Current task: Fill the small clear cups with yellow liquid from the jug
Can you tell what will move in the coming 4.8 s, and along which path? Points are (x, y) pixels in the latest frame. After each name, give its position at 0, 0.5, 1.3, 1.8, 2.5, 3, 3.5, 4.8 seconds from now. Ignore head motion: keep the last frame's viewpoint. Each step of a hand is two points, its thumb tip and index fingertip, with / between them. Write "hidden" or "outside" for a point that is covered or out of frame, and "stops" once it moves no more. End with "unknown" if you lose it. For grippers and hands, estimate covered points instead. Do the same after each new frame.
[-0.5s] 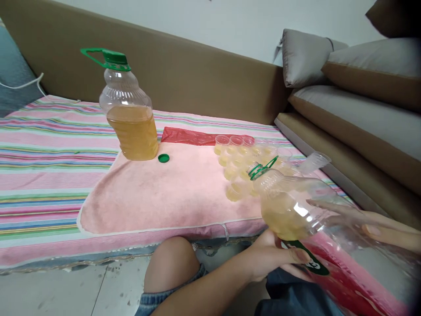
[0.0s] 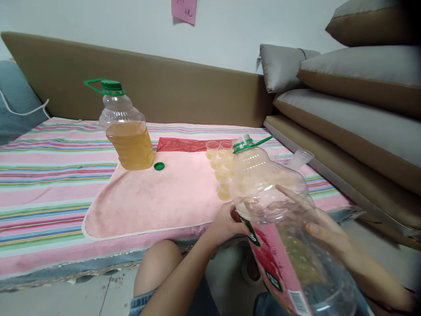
large clear jug with pink label: (286, 230) (188, 208) (114, 166) (118, 163) stops
left hand: (260, 235)/(260, 205) (162, 195)/(177, 192) (104, 206)/(84, 197) (183, 208)/(182, 201) (227, 192)/(222, 189) (229, 193)/(222, 188) (227, 191)/(218, 187) (210, 186)/(206, 184)
right hand: (304, 221)/(283, 188) (208, 234)/(208, 181) (127, 185)/(148, 152) (221, 189)/(220, 172) (257, 224)/(257, 232) (258, 225)/(257, 233) (292, 192)/(286, 195) (298, 156)/(314, 139)

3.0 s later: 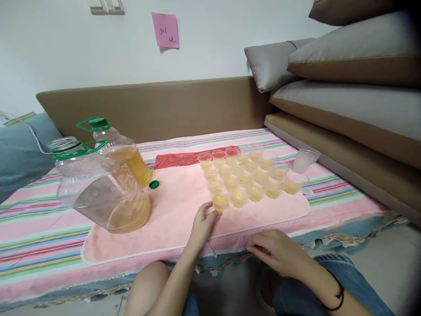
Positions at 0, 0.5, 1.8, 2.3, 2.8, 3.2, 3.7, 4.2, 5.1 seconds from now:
large clear jug with pink label: (105, 189) (105, 189) (105, 189) (105, 189) (105, 189) (105, 189) (105, 189) (105, 189) (102, 199)
small clear plastic cup: hidden hidden (310, 161) (305, 146) (296, 122) (191, 188) (181, 213) (174, 218) (174, 218)
left hand: (218, 209)/(213, 203) (216, 208)/(210, 202) (198, 204)/(196, 201) (194, 208)/(194, 203) (185, 205)/(185, 201) (170, 213)/(172, 207) (151, 222)/(155, 215) (128, 231)/(129, 224) (74, 254)/(69, 249)
right hand: (249, 246)/(251, 254) (285, 206)/(281, 209) (303, 156)/(320, 134) unknown

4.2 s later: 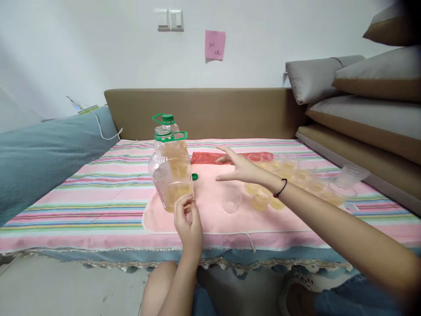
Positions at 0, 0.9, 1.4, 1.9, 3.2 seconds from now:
large clear jug with pink label: (172, 173) (174, 174) (255, 214) (316, 252) (325, 242)
left hand: (194, 203)/(193, 198) (161, 211)/(156, 206) (218, 221)/(217, 198) (285, 260)/(281, 227) (268, 231)/(298, 226)
right hand: (216, 180)/(216, 146) (174, 195)/(192, 155) (268, 208)/(258, 174) (334, 249)/(313, 215) (326, 228)/(308, 204)

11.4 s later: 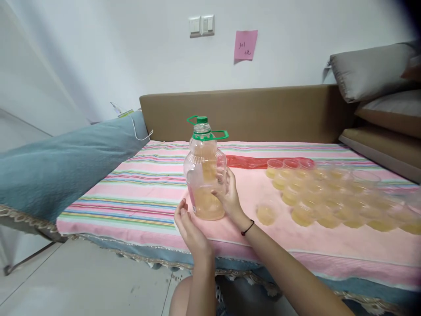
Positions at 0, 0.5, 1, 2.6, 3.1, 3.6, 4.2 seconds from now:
small clear plastic cup: (266, 213) (269, 213) (272, 213) (254, 166) (254, 165) (262, 160) (262, 160)
left hand: (181, 210)/(184, 202) (232, 216)/(236, 215) (275, 218)/(261, 202) (254, 165)/(249, 164) (254, 163)/(250, 161) (258, 165)/(254, 168) (269, 181)/(260, 184)
right hand: (212, 190)/(224, 165) (249, 188)/(253, 165) (329, 256)/(331, 272) unknown

